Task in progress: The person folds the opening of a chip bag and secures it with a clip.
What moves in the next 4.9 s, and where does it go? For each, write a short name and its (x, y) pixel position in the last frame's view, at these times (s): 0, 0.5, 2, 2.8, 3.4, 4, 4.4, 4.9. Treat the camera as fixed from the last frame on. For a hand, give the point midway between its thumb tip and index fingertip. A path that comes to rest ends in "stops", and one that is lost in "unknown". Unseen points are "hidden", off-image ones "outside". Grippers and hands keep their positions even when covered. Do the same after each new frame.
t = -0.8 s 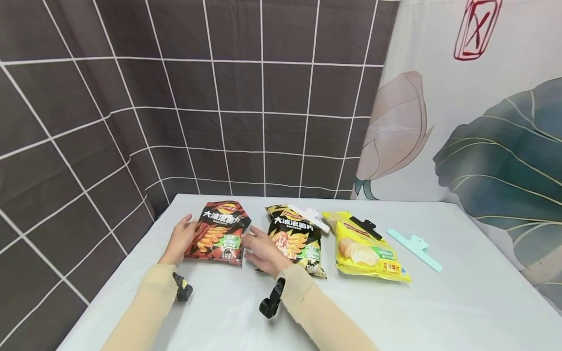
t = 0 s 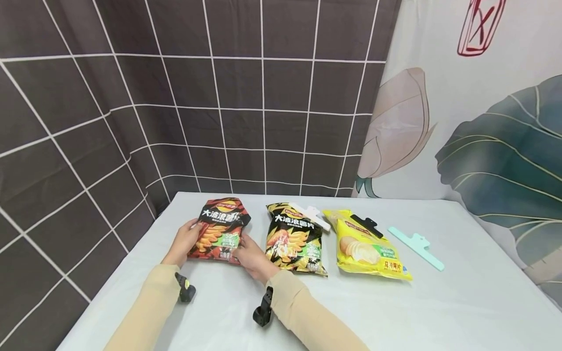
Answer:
red and black chip bag: (220, 230) (221, 228) (277, 225) (307, 246) (314, 252) (316, 253) (316, 255) (318, 258)
left hand: (199, 223) (200, 219) (256, 221) (287, 246) (297, 249) (298, 250) (292, 237) (291, 202)
right hand: (237, 242) (240, 241) (301, 242) (339, 268) (347, 273) (349, 273) (355, 266) (360, 249)

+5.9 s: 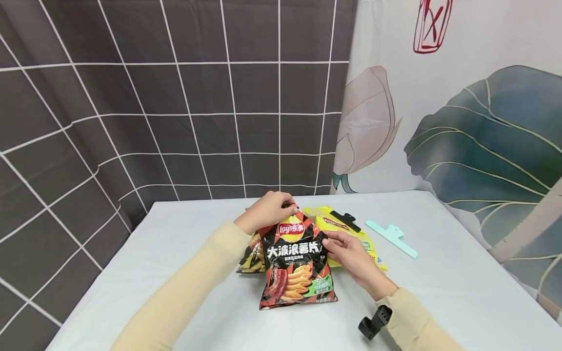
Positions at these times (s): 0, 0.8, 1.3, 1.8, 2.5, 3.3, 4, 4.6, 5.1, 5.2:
left hand: (302, 210) (301, 212) (297, 216) (296, 220) (298, 220) (298, 223) stops
right hand: (327, 238) (325, 240) (324, 243) (323, 245) (323, 250) (344, 239) (390, 219) (399, 231) stops

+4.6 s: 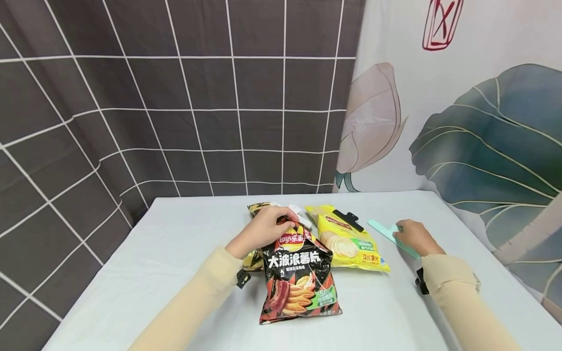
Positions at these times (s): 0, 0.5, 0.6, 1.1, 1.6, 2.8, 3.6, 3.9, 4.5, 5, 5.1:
mint green bag clip: (395, 238) (395, 238) (395, 238) (396, 239) (394, 232) (347, 226) (323, 230) (321, 235) (315, 236) (311, 238) (310, 238)
left hand: (301, 225) (300, 225) (300, 225) (299, 225) (299, 224) (298, 223) (296, 220) stops
right hand: (403, 231) (402, 231) (402, 232) (402, 231) (401, 221) (355, 214) (332, 219) (330, 223) (323, 224) (318, 223) (317, 223)

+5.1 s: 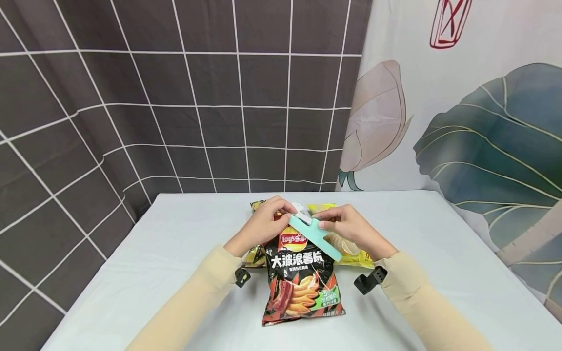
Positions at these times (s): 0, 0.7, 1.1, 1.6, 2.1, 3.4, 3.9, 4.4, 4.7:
red and black chip bag: (300, 270) (300, 273) (301, 276) (301, 276) (302, 276) (303, 275) (279, 261) (248, 250) (233, 245)
mint green bag clip: (314, 236) (313, 239) (312, 240) (314, 241) (317, 241) (324, 242) (300, 228) (271, 216) (255, 212)
left hand: (296, 216) (298, 219) (295, 217) (282, 219) (275, 230) (281, 252) (260, 234) (230, 221) (213, 218)
right hand: (321, 222) (317, 224) (316, 226) (319, 225) (324, 238) (332, 258) (306, 244) (276, 234) (262, 232)

